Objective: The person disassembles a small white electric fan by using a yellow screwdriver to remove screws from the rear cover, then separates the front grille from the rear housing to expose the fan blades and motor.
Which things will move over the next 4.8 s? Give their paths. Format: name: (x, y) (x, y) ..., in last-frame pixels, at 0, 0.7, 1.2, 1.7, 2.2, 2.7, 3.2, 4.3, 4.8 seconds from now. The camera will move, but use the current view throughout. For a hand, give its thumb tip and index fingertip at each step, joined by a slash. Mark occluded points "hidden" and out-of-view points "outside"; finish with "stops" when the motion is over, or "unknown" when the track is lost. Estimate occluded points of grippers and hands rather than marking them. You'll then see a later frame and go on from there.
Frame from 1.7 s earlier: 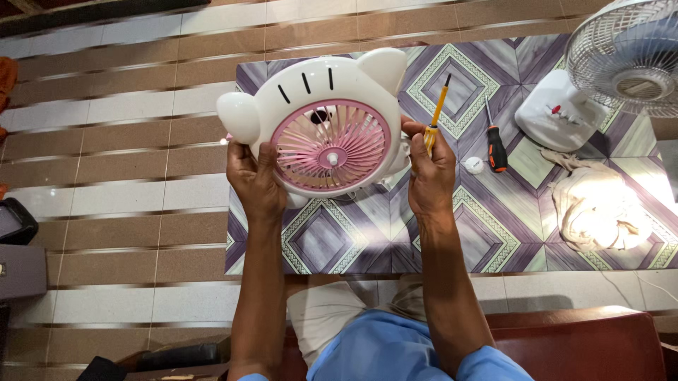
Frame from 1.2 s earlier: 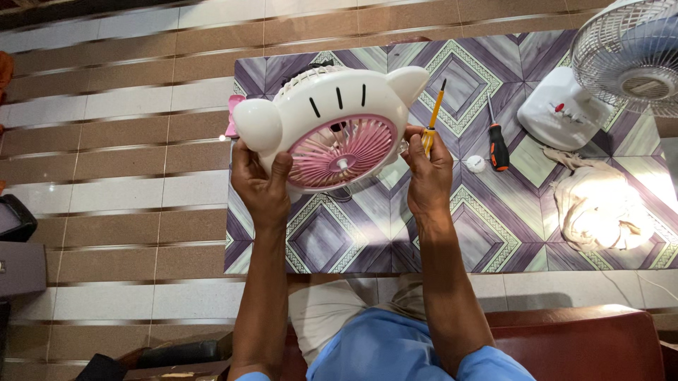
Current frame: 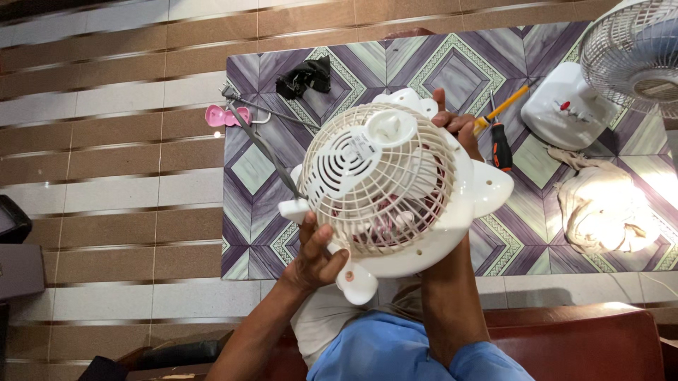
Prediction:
white cat-shaped fan front cover with pink grille: (413, 249) (428, 246) (424, 242) (420, 243) (412, 236) (407, 184) (415, 217) (332, 162) (349, 152)
white fan rear housing with blades: (381, 182) (373, 182) (349, 189) (371, 177) (416, 178) (410, 139) (402, 160) (321, 107) (335, 101)
yellow screwdriver: (496, 112) (550, 135) (544, 210) (544, 136) (526, 140) (511, 143) (499, 145) (457, 126) (459, 120)
left hand: (356, 238)/(342, 250) (345, 220)/(313, 209) (343, 235)/(330, 211) (336, 229)/(303, 206) (407, 245)/(442, 226) (386, 194)/(407, 154) (385, 215)/(349, 169) (284, 190)/(285, 169) (305, 185)/(262, 150)
right hand: (461, 130)/(442, 130) (493, 142)/(466, 148) (463, 198)/(442, 183) (480, 150)/(456, 141) (432, 159)/(404, 150) (435, 142)/(400, 123) (457, 161)/(437, 129) (420, 130)/(414, 121) (434, 123)/(419, 116)

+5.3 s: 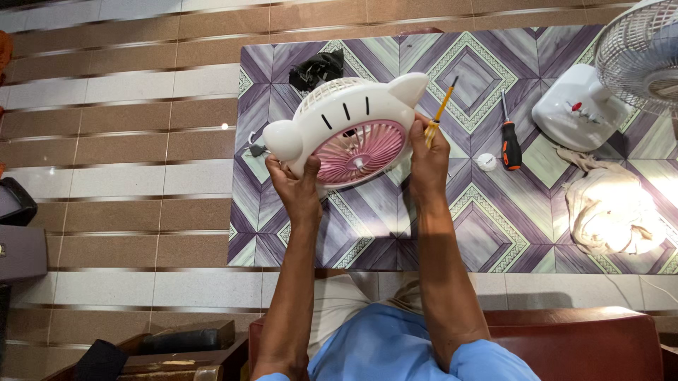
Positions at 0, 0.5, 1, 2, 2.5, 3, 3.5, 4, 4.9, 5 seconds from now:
white cat-shaped fan front cover with pink grille: (352, 143) (341, 136) (334, 129) (350, 127) (372, 119) (377, 117) (384, 113) (366, 95) (368, 110) (370, 108)
white fan rear housing with blades: (337, 95) (340, 127) (332, 124) (341, 124) (336, 133) (376, 167) (378, 166) (366, 158) (389, 168) (393, 167)
yellow screwdriver: (436, 119) (392, 162) (398, 157) (375, 138) (408, 172) (434, 156) (432, 152) (392, 148) (422, 145) (427, 148)
left hand: (314, 158)/(289, 150) (300, 151)/(286, 147) (295, 151)/(284, 149) (332, 178)/(303, 159) (360, 196)/(356, 177) (388, 167)/(386, 131) (378, 123)/(356, 63) (356, 102)/(331, 46) (394, 122)/(378, 65) (395, 123)/(380, 67)
right hand: (418, 123)/(408, 114) (378, 169)/(377, 175) (388, 166)/(386, 173) (365, 151)/(370, 155) (380, 189)/(408, 157) (404, 171)/(429, 131) (426, 168)/(440, 140) (392, 167)/(400, 139) (421, 158)/(431, 139) (439, 159)/(431, 136)

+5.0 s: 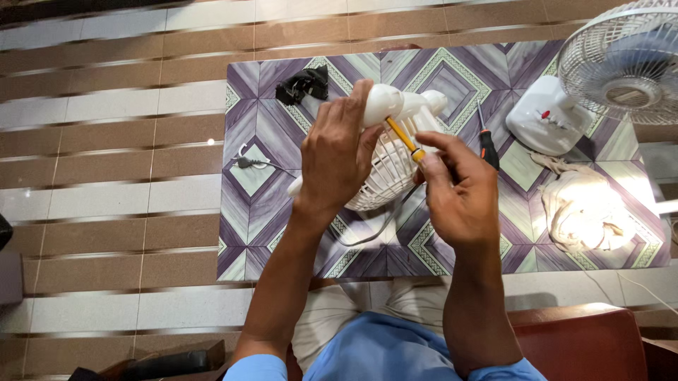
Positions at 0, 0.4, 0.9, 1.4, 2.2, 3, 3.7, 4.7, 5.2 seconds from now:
white cat-shaped fan front cover with pink grille: (358, 111) (353, 114) (355, 113) (350, 113) (335, 124) (339, 133) (347, 135) (331, 140) (324, 132)
white fan rear housing with blades: (381, 164) (386, 164) (390, 163) (390, 163) (373, 149) (386, 151) (404, 150) (388, 150) (360, 171)
yellow screwdriver: (411, 146) (419, 149) (423, 155) (427, 153) (406, 142) (424, 141) (435, 149) (410, 153) (391, 149)
left hand: (381, 125)/(366, 74) (381, 125)/(361, 80) (385, 133)/(366, 84) (380, 132)/(359, 87) (362, 129)/(344, 83) (382, 126)/(375, 81) (408, 120)/(415, 79) (376, 122)/(383, 80) (332, 126)/(320, 91)
right hand: (423, 154)/(414, 135) (445, 150)/(431, 141) (447, 150)/(430, 149) (469, 155)/(442, 149) (428, 146)/(436, 147) (438, 156)/(456, 150) (448, 160)/(463, 159) (439, 156)/(425, 159) (403, 168)/(421, 167)

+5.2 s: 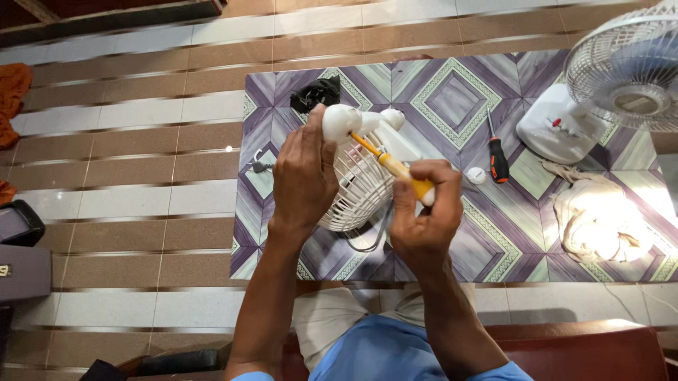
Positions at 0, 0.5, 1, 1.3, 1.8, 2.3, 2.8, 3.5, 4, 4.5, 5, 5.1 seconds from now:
white cat-shaped fan front cover with pink grille: (323, 143) (304, 154) (297, 166) (295, 173) (302, 180) (303, 180) (305, 179) (314, 182) (326, 184) (320, 180) (315, 188) (312, 188)
white fan rear housing with blades: (357, 180) (345, 184) (342, 182) (340, 186) (345, 186) (345, 187) (347, 185) (355, 188) (365, 190) (360, 187) (352, 192) (350, 191)
yellow screwdriver: (386, 160) (378, 154) (376, 146) (380, 147) (383, 151) (390, 150) (395, 146) (407, 148) (424, 153) (407, 154) (404, 162) (401, 160)
left hand: (331, 137)/(320, 104) (327, 146)/(314, 96) (312, 133)/(320, 99) (310, 141)/(322, 107) (318, 152)/(324, 114) (320, 153)/(323, 114) (324, 156)/(327, 115) (334, 158)/(339, 117) (351, 164)/(356, 124) (338, 157)/(341, 117) stops
right hand: (397, 178)/(415, 177) (408, 160)/(420, 149) (396, 155)/(411, 144) (406, 150)/(418, 146) (390, 174)/(421, 144) (416, 145)/(433, 137) (431, 143)/(438, 135) (424, 142)/(413, 140) (432, 144)/(441, 142) (443, 153)/(443, 142) (429, 156)/(424, 149) (414, 167)/(426, 150)

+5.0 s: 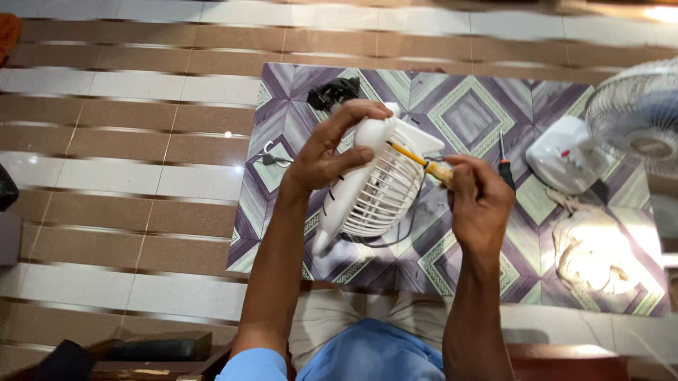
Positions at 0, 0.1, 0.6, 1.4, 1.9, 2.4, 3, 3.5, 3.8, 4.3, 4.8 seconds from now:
white cat-shaped fan front cover with pink grille: (344, 182) (342, 182) (352, 184) (350, 178) (335, 161) (329, 160) (332, 164) (334, 160) (334, 157) (310, 160) (305, 162)
white fan rear housing with blades: (381, 190) (380, 189) (393, 202) (403, 196) (405, 202) (404, 202) (409, 202) (412, 211) (417, 211) stops
yellow screwdriver: (429, 166) (434, 164) (458, 176) (472, 206) (485, 228) (478, 239) hidden hidden hidden (548, 234) (407, 185)
left hand: (373, 155)/(382, 117) (373, 156)/(383, 118) (396, 162)/(408, 123) (399, 150)/(405, 114) (320, 127)/(317, 95) (307, 128)/(293, 94) (307, 129)/(296, 98) (305, 133)/(295, 100) (296, 132)/(287, 98) (275, 137)/(263, 106) (268, 145)/(258, 115)
right hand: (456, 164)/(450, 156) (447, 173)/(460, 157) (456, 188)/(468, 184) (458, 195)/(457, 193) (475, 218)/(476, 223) (467, 237)/(479, 225) (472, 220)/(481, 203) (456, 220)/(464, 207) (467, 222)/(479, 203) (533, 226)/(561, 209) (400, 187)/(402, 183)

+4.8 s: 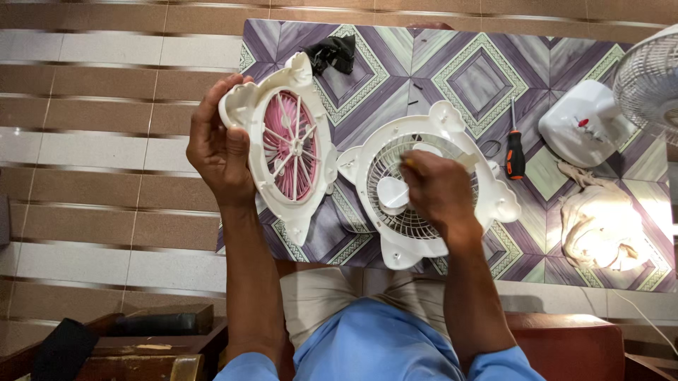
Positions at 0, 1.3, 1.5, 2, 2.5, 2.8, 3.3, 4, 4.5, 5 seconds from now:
white cat-shaped fan front cover with pink grille: (288, 146) (282, 149) (287, 153) (308, 166) stops
yellow screwdriver: (409, 162) (357, 158) (369, 149) (390, 162) (438, 170) (443, 175) (435, 186) (418, 201) (417, 202) (396, 210)
thin metal pin: hidden hidden hidden (363, 167) (407, 182) (407, 189) (403, 190) (390, 206) (387, 206) (372, 211)
left hand: (240, 125)/(225, 85) (224, 137)/(214, 97) (217, 140)/(206, 104) (231, 155)/(224, 135) (254, 159)/(229, 147) (248, 164)/(222, 153) (367, 212)/(347, 189) (388, 203)/(384, 205) (386, 204)/(378, 207) (366, 214)/(364, 216)
right hand: (401, 165)/(403, 159) (365, 158)/(369, 163) (368, 155)/(371, 160) (374, 159)/(376, 178) (417, 160)/(414, 173) (424, 169)/(417, 179) (416, 181)/(413, 194) (395, 201)/(397, 211) (391, 202)/(395, 209) (372, 211)/(379, 215)

